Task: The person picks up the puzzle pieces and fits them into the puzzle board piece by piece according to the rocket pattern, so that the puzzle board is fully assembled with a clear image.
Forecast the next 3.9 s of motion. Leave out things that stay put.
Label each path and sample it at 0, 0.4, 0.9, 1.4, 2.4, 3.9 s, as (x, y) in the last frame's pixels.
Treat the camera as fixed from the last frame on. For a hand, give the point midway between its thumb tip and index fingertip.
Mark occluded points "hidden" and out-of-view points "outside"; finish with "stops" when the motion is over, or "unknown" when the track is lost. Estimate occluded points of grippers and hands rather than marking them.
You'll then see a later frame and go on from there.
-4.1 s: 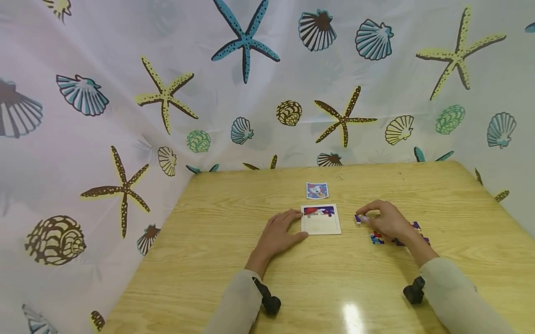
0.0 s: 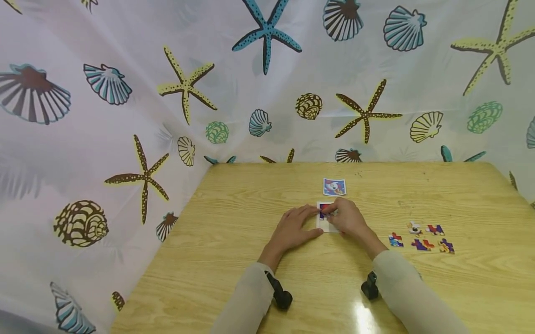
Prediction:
right hand: (306, 211) (307, 210) (319, 206) (334, 205) (361, 206) (387, 220)

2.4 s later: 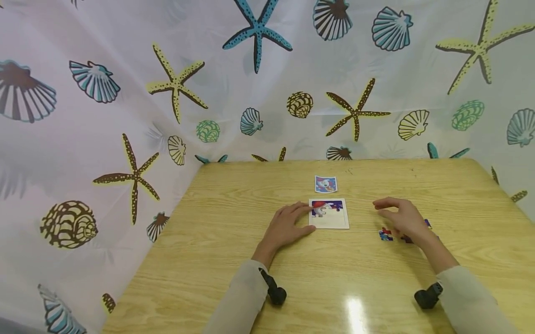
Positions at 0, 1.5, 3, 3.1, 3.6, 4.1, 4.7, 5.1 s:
white puzzle piece with dark spot: hidden (404, 224) (385, 216) (382, 216) (364, 213) (351, 211) (340, 211) (334, 211)
right hand: (352, 203) (377, 216) (361, 210) (358, 210) (342, 208) (330, 207) (321, 207) (315, 208)

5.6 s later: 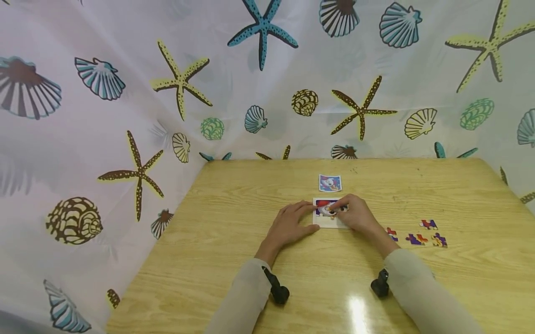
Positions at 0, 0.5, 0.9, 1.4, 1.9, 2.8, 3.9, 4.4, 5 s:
right hand: (314, 207) (312, 208) (313, 208) (317, 204) (329, 205) (365, 206) (401, 210) (399, 216) (392, 214)

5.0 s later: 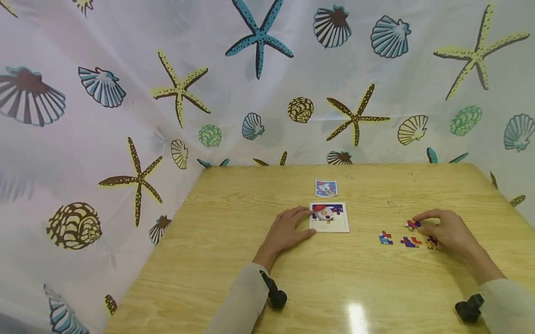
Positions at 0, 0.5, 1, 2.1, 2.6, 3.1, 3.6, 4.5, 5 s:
red and purple puzzle piece: (413, 225) (380, 216) (358, 214) (340, 215) stops
right hand: (387, 217) (359, 212) (338, 210) (321, 211) stops

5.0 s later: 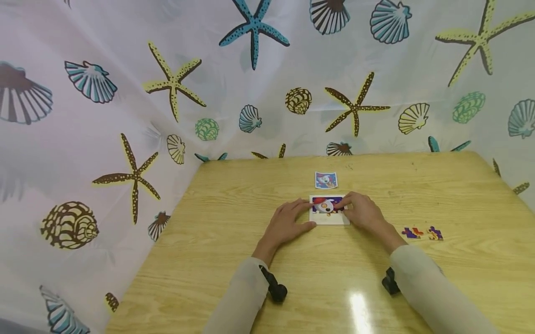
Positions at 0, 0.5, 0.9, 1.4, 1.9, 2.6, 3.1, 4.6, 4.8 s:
light blue and red puzzle piece: (386, 231) (386, 231) (386, 231) (386, 231) (386, 231) (386, 231) (386, 229) (352, 216) (347, 216)
right hand: (318, 205) (321, 204) (329, 203) (339, 206) (352, 211) (358, 218) (358, 223) (329, 212) (325, 211)

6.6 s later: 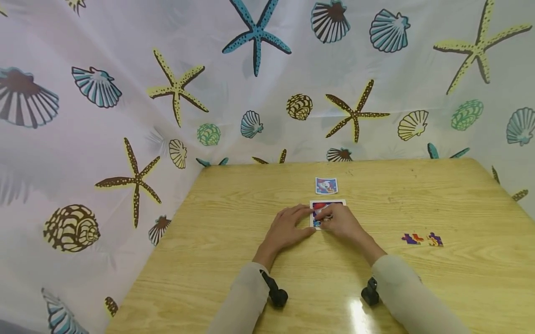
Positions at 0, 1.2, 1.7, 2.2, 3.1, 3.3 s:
right hand: (299, 216) (305, 219) (323, 215) (338, 217) (362, 216) (366, 218)

